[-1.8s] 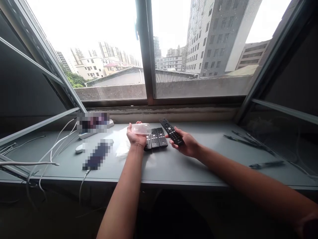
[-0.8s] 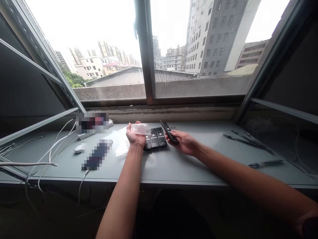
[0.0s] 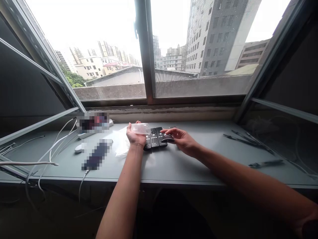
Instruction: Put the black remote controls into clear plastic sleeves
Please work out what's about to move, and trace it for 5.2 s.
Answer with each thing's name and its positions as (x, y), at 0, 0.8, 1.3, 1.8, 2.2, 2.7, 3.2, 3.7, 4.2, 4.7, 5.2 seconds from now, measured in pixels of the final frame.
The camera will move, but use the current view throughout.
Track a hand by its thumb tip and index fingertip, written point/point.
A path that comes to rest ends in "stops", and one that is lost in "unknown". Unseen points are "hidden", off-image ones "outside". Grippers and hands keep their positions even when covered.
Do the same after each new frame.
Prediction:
black remote control: (167, 138) (166, 138) (163, 143) (161, 136) (159, 135) (158, 131) (157, 131) (154, 131) (156, 134) (158, 128) (156, 131)
clear plastic sleeve: (140, 129) (137, 132) (136, 134) (139, 122) (139, 117) (148, 114) (144, 116) (147, 123) (153, 129) (158, 129) (157, 132)
left hand: (130, 123)/(136, 121) (130, 125)/(130, 125) (129, 126)/(130, 127) (147, 120)/(148, 117) (152, 121)/(151, 117) (160, 125)/(160, 120) (152, 120)/(154, 116) (147, 119)/(148, 116) (151, 120)/(153, 120) (159, 123)/(160, 123) (152, 121)/(154, 117)
right hand: (167, 140)/(166, 135) (169, 136)/(172, 142) (166, 140)/(168, 146) (166, 135)/(166, 137) (163, 140)/(165, 143) (164, 138)/(166, 142) (163, 139)/(165, 143) (163, 140)/(165, 138) (163, 149)/(161, 140) (164, 143)/(163, 137) (164, 145)/(164, 140)

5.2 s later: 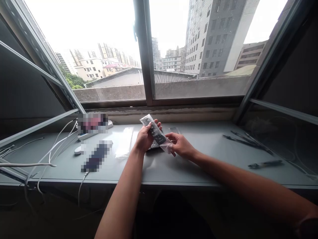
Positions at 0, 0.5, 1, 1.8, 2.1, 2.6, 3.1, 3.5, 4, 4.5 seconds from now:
black remote control: (156, 132) (154, 130) (156, 131) (162, 134) (164, 131) (159, 128) (166, 131) (167, 136) stops
clear plastic sleeve: (157, 133) (157, 134) (158, 133) (162, 134) (165, 131) (159, 127) (166, 130) (168, 136) stops
left hand: (152, 123)/(153, 119) (150, 123)/(152, 118) (154, 123)/(155, 118) (163, 127)/(165, 133) (166, 132)/(170, 131) (163, 129)/(167, 125) (150, 122)/(147, 120) (148, 122)/(147, 122) (148, 122)/(148, 122) (145, 130)/(142, 129)
right hand: (164, 146)/(163, 141) (165, 144)/(166, 144) (165, 136)/(163, 144) (163, 147)/(163, 150) (165, 141)/(165, 142) (166, 137)/(166, 129) (168, 134)/(165, 132) (168, 138)/(166, 135) (170, 141)/(169, 142) (167, 142)/(164, 140)

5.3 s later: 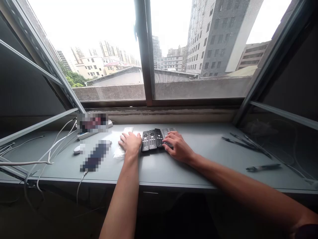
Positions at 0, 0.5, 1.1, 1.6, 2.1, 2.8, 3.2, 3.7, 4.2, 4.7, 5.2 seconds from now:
clear plastic sleeve: (123, 143) (124, 139) (136, 127) (157, 126) (154, 127) (140, 122) (142, 123) stops
left hand: (138, 133)/(131, 134) (131, 136)/(129, 135) (132, 119)/(132, 118) (151, 118)/(150, 119) (152, 122)/(153, 123) (152, 123)/(154, 121) (152, 123)/(152, 121) (156, 126)/(155, 124) (152, 123)/(151, 122) (155, 125)/(154, 123) (156, 125)/(156, 124)
right hand: (164, 145)/(162, 143) (164, 142)/(162, 141) (166, 141)/(165, 140) (166, 140)/(163, 131) (170, 138)/(162, 136) (159, 129)/(152, 131) (164, 133)/(160, 124) (165, 132)/(160, 125) (165, 132)/(159, 125) (162, 135)/(159, 127) (159, 139)/(156, 129)

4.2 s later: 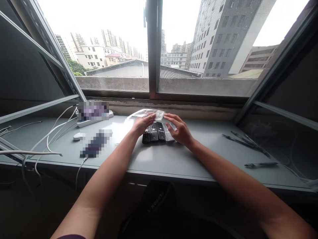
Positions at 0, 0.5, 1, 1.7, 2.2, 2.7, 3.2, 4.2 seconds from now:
clear plastic sleeve: (145, 114) (148, 114) (147, 114) (154, 115) (153, 114) (150, 114) (151, 113) (148, 116)
left hand: (155, 114)/(153, 114) (157, 117)/(156, 115) (159, 117)/(159, 117) (149, 109)/(150, 110) (145, 109)/(146, 108) (141, 109)/(140, 108) (136, 110)/(136, 109) (135, 108)/(135, 106)
right hand: (168, 124)/(162, 117) (164, 127)/(161, 119) (161, 131)/(158, 121) (161, 131)/(158, 119) (160, 131)/(157, 119) (161, 130)/(157, 118) (161, 131)/(156, 123) (160, 132)/(155, 120)

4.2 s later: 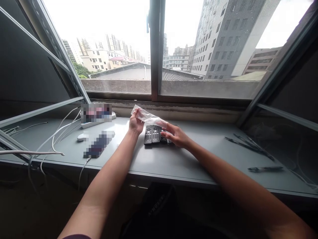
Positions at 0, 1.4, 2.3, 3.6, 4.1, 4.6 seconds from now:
clear plastic sleeve: (150, 118) (150, 118) (149, 119) (149, 118) (146, 116) (136, 119)
left hand: (137, 109)/(137, 108) (135, 110)/(137, 108) (135, 110)/(140, 110) (131, 110)/(138, 110) (149, 110)/(150, 111) (134, 111)/(138, 111)
right hand: (162, 134)/(157, 122) (161, 134)/(156, 124) (162, 134)/(157, 124) (163, 129)/(159, 119) (170, 119)/(160, 118) (160, 150)/(154, 134)

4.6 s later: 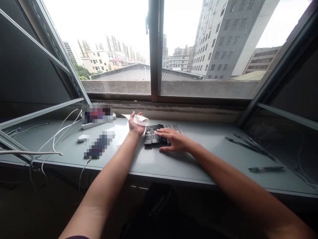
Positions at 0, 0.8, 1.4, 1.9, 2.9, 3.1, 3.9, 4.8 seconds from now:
black remote control: (163, 135) (165, 125) (168, 120) (169, 121) (169, 124) (168, 124) (169, 128) (167, 126)
right hand: (160, 150)/(154, 135) (167, 123)/(164, 123) (171, 122)/(173, 120) (169, 125)/(165, 121) (167, 125)/(166, 122) (163, 127)/(163, 123) (170, 122)/(164, 124) (165, 126)/(166, 124)

